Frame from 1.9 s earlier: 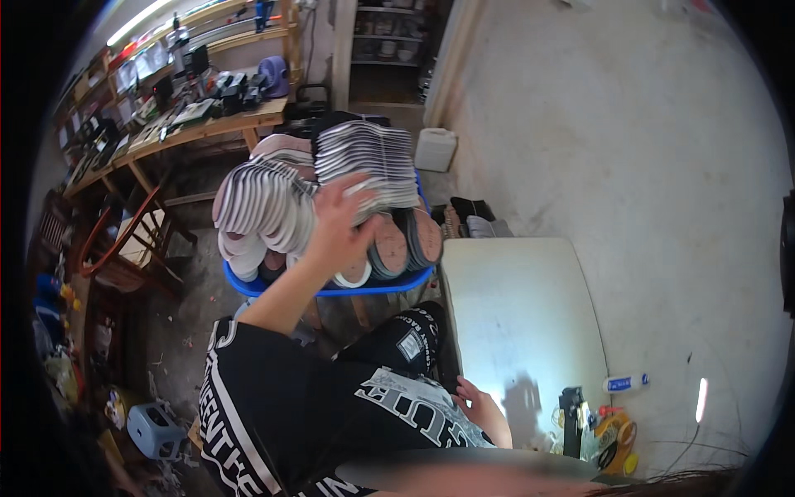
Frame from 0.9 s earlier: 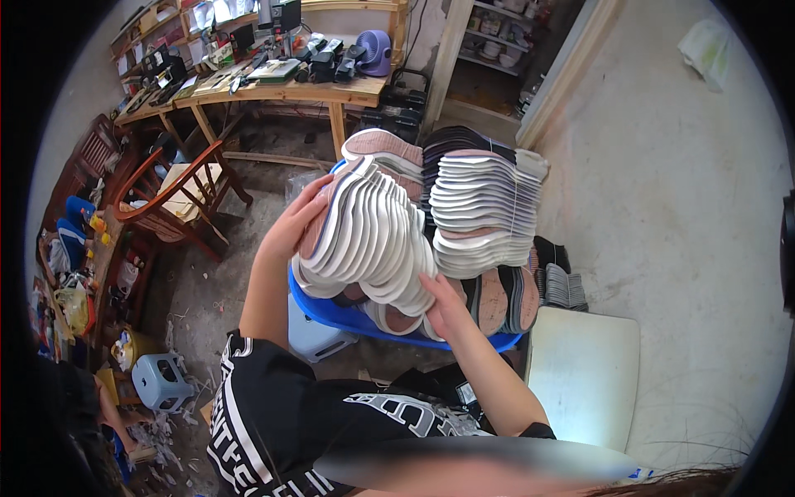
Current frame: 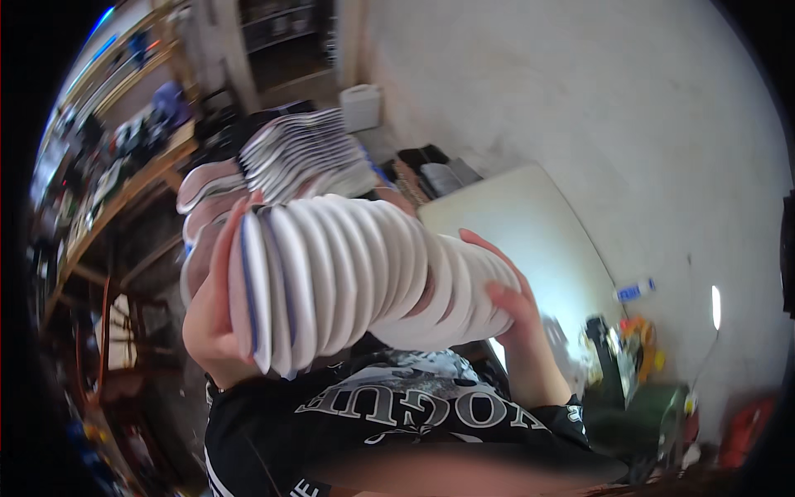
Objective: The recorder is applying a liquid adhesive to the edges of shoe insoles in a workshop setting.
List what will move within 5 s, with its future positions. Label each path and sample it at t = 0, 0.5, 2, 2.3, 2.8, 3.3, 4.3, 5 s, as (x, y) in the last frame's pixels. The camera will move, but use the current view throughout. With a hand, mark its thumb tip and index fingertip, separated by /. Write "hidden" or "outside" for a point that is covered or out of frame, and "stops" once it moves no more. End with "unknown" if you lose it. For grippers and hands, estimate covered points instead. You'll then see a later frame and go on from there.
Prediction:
stack of white-edged insoles: (366, 276) (528, 286) (521, 302) (508, 291) (514, 292) (513, 268) (518, 273) (518, 273)
pink insole with white trim: hidden hidden hidden hidden hidden hidden (563, 328) (575, 343)
left hand: (236, 349)/(267, 203) (504, 239)/(486, 221) (530, 262)/(543, 262) (537, 274)/(548, 271) (461, 232)/(442, 209) (493, 248)/(487, 203) (514, 264)/(504, 246) (597, 328)/(598, 324)
right hand: (499, 288)/(470, 237) (516, 329)/(538, 314) (500, 338)/(502, 342) (509, 385)/(507, 392) (533, 355)/(552, 358) (520, 314)/(520, 318) (547, 363)/(547, 357) (584, 348)/(571, 336)

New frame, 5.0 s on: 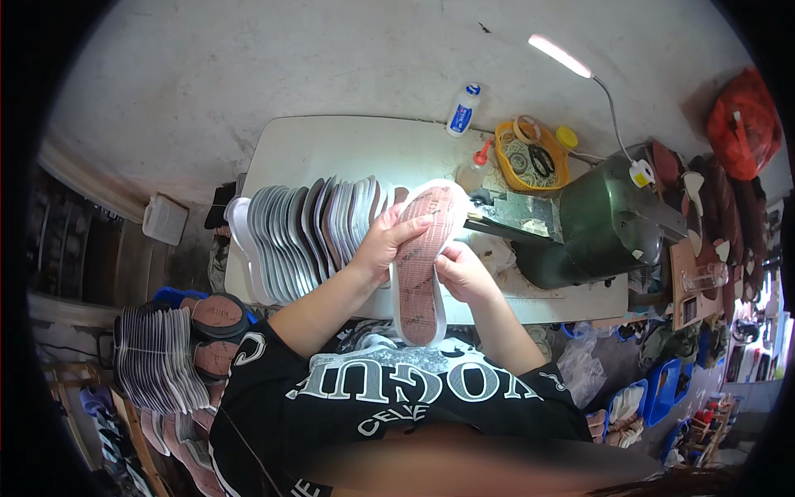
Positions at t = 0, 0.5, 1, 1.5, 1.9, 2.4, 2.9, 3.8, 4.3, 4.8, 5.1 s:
pink insole with white trim: (422, 258) (425, 233) (453, 222) (451, 196) (444, 195) (437, 190) (407, 208) (455, 243) (447, 211) (444, 212) (444, 202)
left hand: (427, 223)/(433, 209) (422, 189)/(420, 185) (449, 176)/(447, 175) (465, 177)/(477, 142) (449, 201)/(446, 181) (445, 195)/(433, 178) (445, 205)/(428, 202) (458, 201)/(432, 218) (452, 207)/(453, 197) (448, 192)/(427, 159) (445, 199)/(451, 184)
right hand: (436, 255)/(416, 250) (467, 222)/(444, 240) (463, 267)/(446, 272) (460, 227)/(443, 227) (462, 211)/(440, 214) (461, 214)/(437, 216) (471, 203)/(447, 202) (457, 277)/(445, 271) (462, 225)/(446, 224) (439, 240)/(427, 238) (451, 217)/(435, 217)

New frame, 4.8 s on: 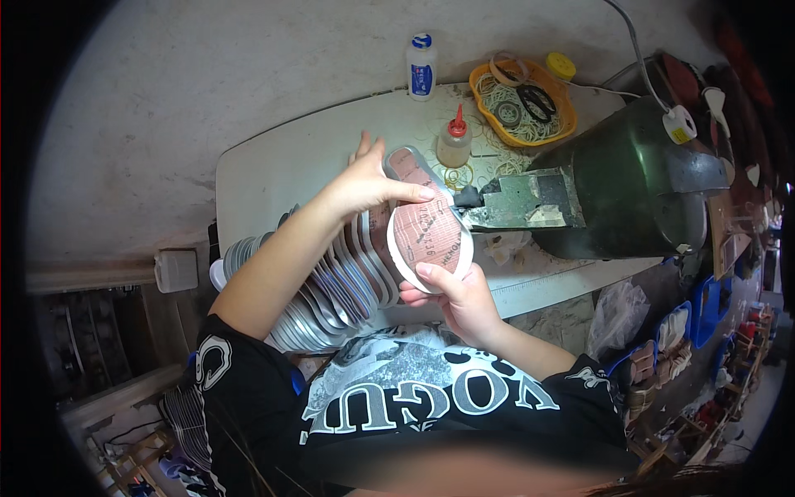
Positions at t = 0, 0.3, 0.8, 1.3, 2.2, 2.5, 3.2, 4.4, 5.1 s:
pink insole with white trim: (425, 221) (421, 212) (401, 215) (401, 261) (437, 231) (353, 314) (398, 232) hidden (405, 258)
pink insole with white trim: hidden hidden hidden hidden hidden hidden (352, 245) (403, 292) (418, 300)
left hand: (424, 194)/(391, 150) (421, 207)/(427, 178) (412, 205)/(389, 196) (429, 219)/(398, 231) (427, 183)/(399, 208) (350, 162)/(359, 165) (322, 218)/(328, 212) (368, 240)/(384, 222) (404, 255)/(419, 236)
right hand: (424, 270)/(412, 263) (431, 237)/(415, 236) (444, 217)/(421, 220) (446, 220)/(429, 227) (466, 269)/(457, 281) (430, 356)/(442, 347) (421, 272)/(429, 275) (428, 309)/(408, 275) (442, 308)/(400, 266)

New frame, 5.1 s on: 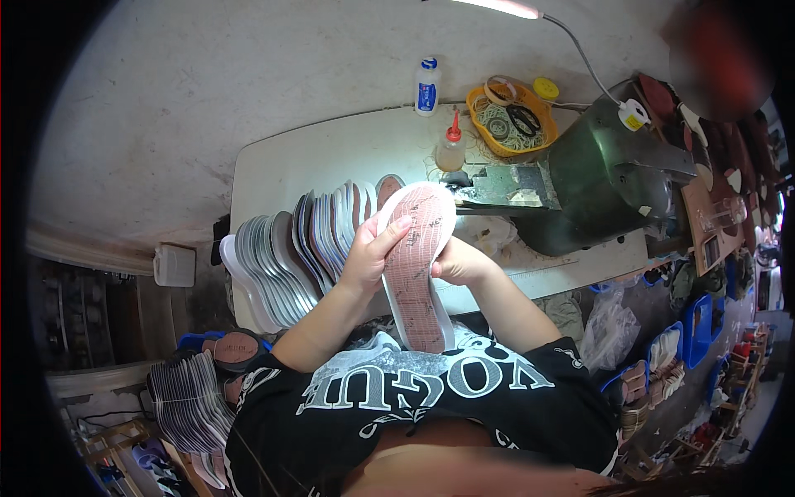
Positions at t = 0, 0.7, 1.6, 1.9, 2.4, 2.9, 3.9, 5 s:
pink insole with white trim: (414, 263) (420, 224) (422, 227) (424, 215) (431, 204) (432, 207) (416, 190) (408, 193)
left hand: (404, 221)/(417, 210) (399, 173)/(402, 174) (399, 188)/(397, 178) (404, 171)/(401, 168) (409, 156)/(415, 156) (410, 160)/(413, 159) (420, 191)/(413, 175) (422, 188)/(415, 184)
right hand: (435, 265)/(399, 238) (457, 222)/(428, 237) (431, 213)/(424, 225) (445, 205)/(432, 208) (452, 249)/(433, 253) (454, 256)/(436, 266) (438, 198)/(418, 208) (443, 201)/(421, 198)

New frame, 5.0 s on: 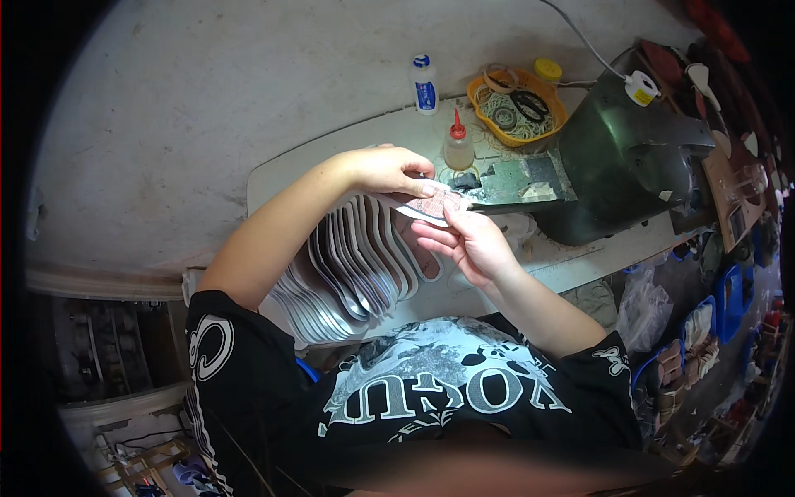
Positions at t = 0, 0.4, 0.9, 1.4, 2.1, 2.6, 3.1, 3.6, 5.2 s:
pink insole with white trim: (416, 201) (393, 215) (412, 252) (453, 239) (434, 208) (426, 197) (404, 206) (437, 247) (406, 248)
left hand: (430, 195)/(424, 189) (428, 198)/(418, 204) (438, 201)/(426, 220) (440, 187)/(419, 213) (429, 198)/(424, 195) (423, 190)/(438, 163) (415, 202)/(406, 196) (440, 209)/(413, 240) (411, 245)/(413, 225)
right hand: (453, 206)/(430, 204) (456, 196)/(433, 204) (453, 200)/(438, 208) (463, 275)/(453, 270) (436, 246)/(427, 251) (442, 215)/(426, 220) (452, 195)/(431, 207) (439, 241)/(432, 240) (436, 254)/(437, 248)

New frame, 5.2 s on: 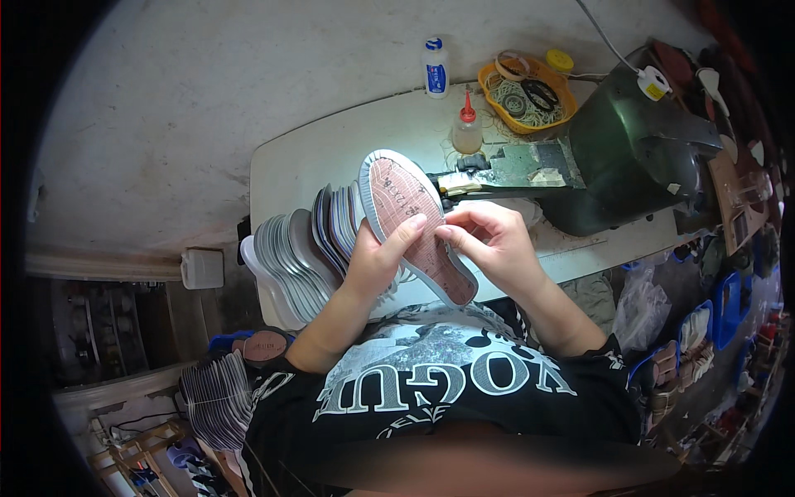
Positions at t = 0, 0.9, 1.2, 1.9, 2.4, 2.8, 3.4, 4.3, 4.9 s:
pink insole with white trim: (414, 226) (419, 241) (416, 242) (428, 242) (439, 241) (454, 219) (414, 244) (414, 203) (414, 203)
left hand: (419, 223)/(422, 204) (432, 244)/(435, 234) (435, 249)/(435, 239) (445, 253)/(446, 249) (427, 226)/(413, 198) (424, 176)/(418, 178) (385, 229)/(380, 224) (395, 246)/(380, 213) (399, 243)/(387, 227)
right hand: (444, 232)/(445, 228) (460, 239)/(461, 235) (455, 249)/(456, 240) (460, 252)/(465, 247) (467, 276)/(465, 257) (476, 260)/(460, 265) (451, 310)/(458, 305) (414, 250)/(411, 228) (415, 254)/(414, 229)

